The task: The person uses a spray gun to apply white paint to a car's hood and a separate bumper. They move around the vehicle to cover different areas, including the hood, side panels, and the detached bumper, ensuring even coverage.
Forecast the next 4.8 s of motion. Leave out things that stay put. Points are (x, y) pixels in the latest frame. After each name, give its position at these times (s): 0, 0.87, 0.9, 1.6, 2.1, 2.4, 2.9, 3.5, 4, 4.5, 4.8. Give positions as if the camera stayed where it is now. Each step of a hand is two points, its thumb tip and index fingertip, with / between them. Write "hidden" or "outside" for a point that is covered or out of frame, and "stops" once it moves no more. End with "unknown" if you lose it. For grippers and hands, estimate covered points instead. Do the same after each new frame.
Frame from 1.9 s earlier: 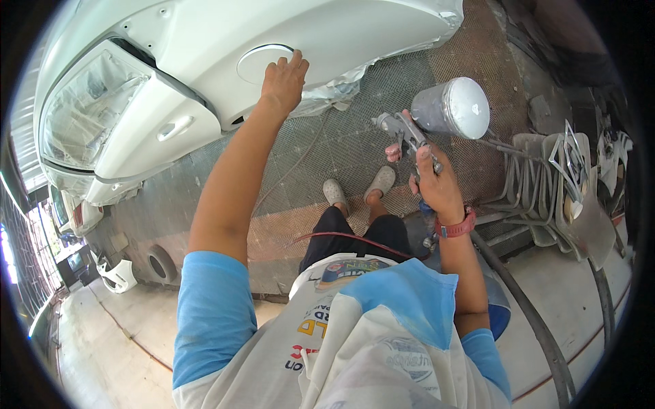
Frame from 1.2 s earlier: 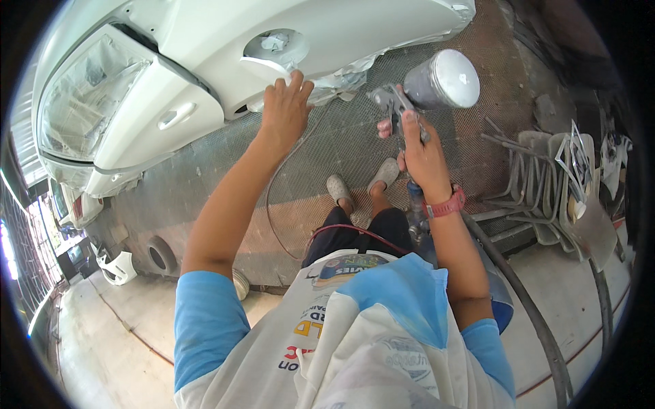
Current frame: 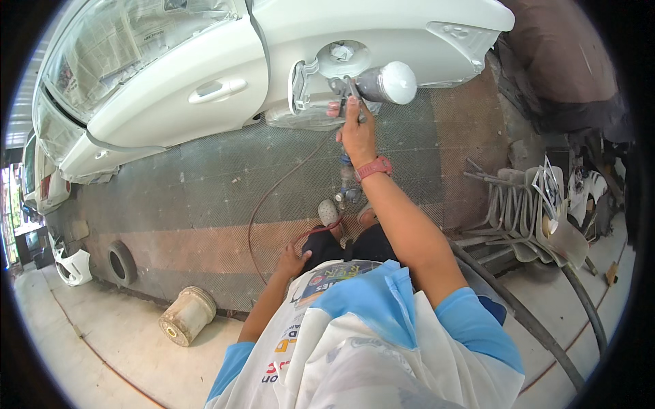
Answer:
spray gun with paint cup: (358, 90) (351, 115) (353, 112) (402, 80) (379, 101) (484, 122) (586, 158) (595, 93) (560, 16) hidden outside
red air hose: (312, 231) (379, 273) (379, 272) (306, 257) (319, 239) (392, 208) (491, 161) (517, 89) (523, 45) (526, 10) (518, 3)
left hand: (312, 253)/(294, 238) (358, 257)/(359, 258) (359, 259)/(359, 262) (274, 284)/(270, 284) (279, 254)/(273, 259) (319, 217)/(306, 220) (379, 189)/(365, 190) (433, 144)/(422, 146) (477, 104)/(469, 104) (515, 87)/(511, 92) (524, 76)/(518, 80)
right hand: (353, 97)/(339, 104) (350, 114)/(339, 135) (349, 115)/(340, 134) (392, 76)/(375, 82) (375, 106)/(368, 112) (477, 126)/(480, 109) (590, 158)/(578, 151) (600, 92)/(590, 88) (563, 16)/(554, 15) unknown

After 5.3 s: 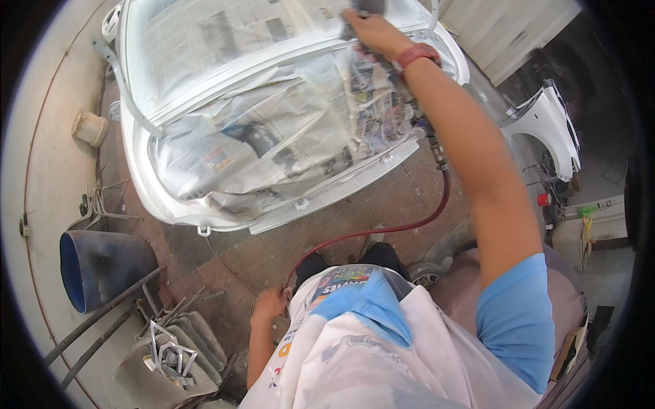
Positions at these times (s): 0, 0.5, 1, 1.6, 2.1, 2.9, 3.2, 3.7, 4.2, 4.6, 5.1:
spray gun with paint cup: (363, 15) (473, 31) (503, 96) (489, 144) (477, 126) (501, 50) (476, 35) (485, 78) (463, 49) (465, 19) (464, 7)
red air hose: (379, 231) (440, 173) (426, 220) (419, 239) (451, 209) (479, 122) (481, 116) (491, 120) (479, 99) (458, 72) (443, 43)
left hand: (288, 291)/(282, 291) (361, 278)/(349, 286) (341, 303)/(330, 308) (345, 293)/(333, 295) (385, 266)/(373, 274) (437, 189)/(430, 197) (457, 192)/(452, 202) (501, 173)/(498, 181) (493, 152)/(491, 162) (460, 118)/(461, 128) (446, 85)/(447, 96)
right hand: (341, 10)/(353, 38) (476, 4)/(466, 17) (506, 83)/(492, 90) (486, 145)/(478, 146) (479, 133)/(468, 130) (505, 54)/(494, 51) (481, 36)/(469, 39) (493, 81)/(483, 82) (469, 53)/(459, 51) (465, 21)/(461, 16) (462, 7)/(458, 8)

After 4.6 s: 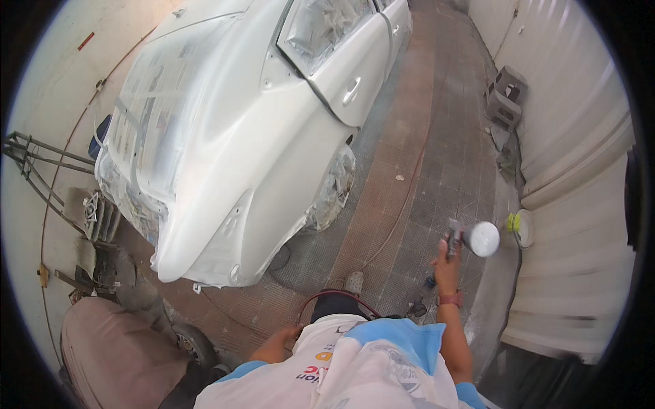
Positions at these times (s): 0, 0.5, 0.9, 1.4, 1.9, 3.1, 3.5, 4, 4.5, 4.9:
spray gun with paint cup: (458, 237) (522, 212) (535, 147) (523, 90) (505, 66) (450, 30) (431, 43) (421, 39) (409, 70) (408, 67)
red air hose: (333, 291) (384, 242) (455, 193) (473, 140) (487, 130) (447, 72) (448, 69) (428, 64) (444, 91) (446, 86)
left hand: (306, 324)/(302, 330) (336, 286)/(328, 295) (402, 256)/(395, 269) (447, 198)/(444, 211) (480, 195)/(483, 205) (464, 111)/(465, 119) (472, 93)/(466, 101) (467, 90)/(459, 93) (477, 113)/(482, 121) (478, 107)/(481, 114)
right hand: (444, 241)/(462, 227) (513, 209)/(511, 208) (531, 147)/(533, 144) (520, 92)/(522, 89) (510, 67)/(501, 70) (452, 28)/(448, 34) (433, 41)/(432, 49) (421, 36)/(418, 41) (411, 71)/(407, 72) (412, 68)/(406, 69)

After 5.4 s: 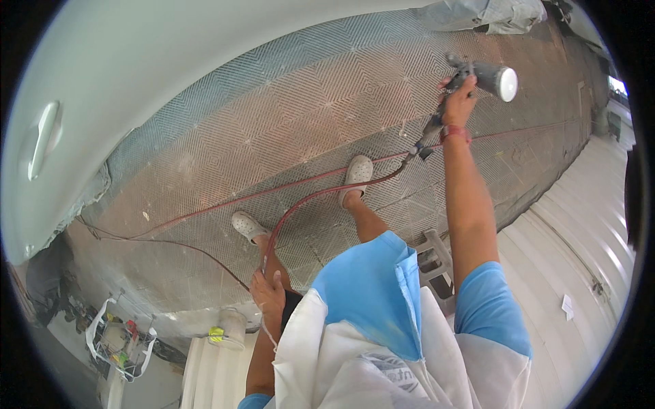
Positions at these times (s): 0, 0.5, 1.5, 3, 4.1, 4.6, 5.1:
spray gun with paint cup: (468, 74) (381, 72) (454, 75) (126, 125) hidden hidden hidden
red air hose: (312, 195) (266, 229) (308, 252) (236, 323) (290, 383) (173, 388) (114, 379)
left hand: (278, 272)/(261, 270) (252, 295)/(237, 294) (267, 302)/(251, 297) (230, 330)/(231, 327) (237, 339)/(238, 335) (212, 367)/(217, 364) (164, 390)/(166, 389)
right hand: (470, 76)/(449, 78) (377, 81)/(358, 92) (456, 92)/(428, 101) (133, 206)/(185, 196) unknown

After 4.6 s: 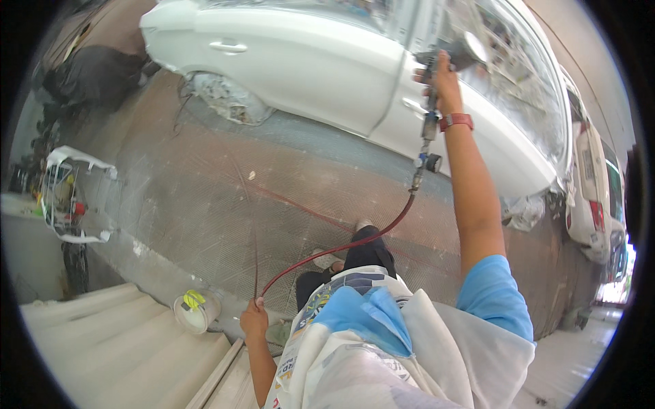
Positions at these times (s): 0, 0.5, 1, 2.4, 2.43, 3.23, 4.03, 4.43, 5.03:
spray gun with paint cup: (438, 61) (284, 1) (208, 41) (261, 116) (272, 120) (282, 140) (270, 126) (167, 81) (172, 64)
red air hose: (343, 246) (199, 185) (156, 160) (204, 187) (208, 188) (222, 187) (177, 163) (141, 164) (131, 139)
left hand: (259, 300)/(255, 304) (151, 273)/(149, 276) (115, 213)/(112, 217) (169, 225)/(167, 226) (172, 225)/(170, 227) (182, 213)/(181, 214) (144, 208)/(144, 213) (128, 221)/(129, 226) (122, 190)/(126, 195)
right hand: (443, 52)/(425, 62) outside/(277, 11) (205, 41)/(210, 52) (247, 118)/(252, 116) (260, 122)/(264, 123) (280, 143)/(276, 150) (267, 123)/(263, 130) (163, 84)/(165, 91) (167, 65)/(167, 73)

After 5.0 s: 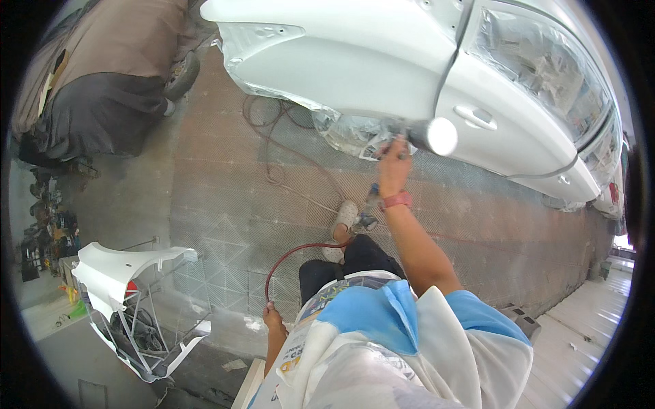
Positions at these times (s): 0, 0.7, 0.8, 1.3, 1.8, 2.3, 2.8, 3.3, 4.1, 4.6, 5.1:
spray gun with paint cup: (405, 133) (430, 115) (465, 129) (265, 16) outside outside (511, 23) hidden hidden hidden hidden
red air hose: (297, 248) (290, 217) (294, 216) (238, 196) (225, 160) (324, 161) (427, 226) (489, 70) (539, 17) (614, 110) (621, 135)
left hand: (268, 301)/(274, 302) (246, 253)/(251, 257) (243, 242)/(249, 245) (219, 240)/(225, 245) (222, 241)/(228, 241) (247, 206)/(253, 208) (296, 205)/(293, 203) (238, 162)/(230, 166) (354, 145)/(303, 167) (585, 159)/(571, 159) (610, 147)/(606, 139)
right hand: (398, 135)/(384, 144) (430, 119)/(413, 126) (465, 126)/(448, 131) (252, 14)/(260, 31) outside unknown

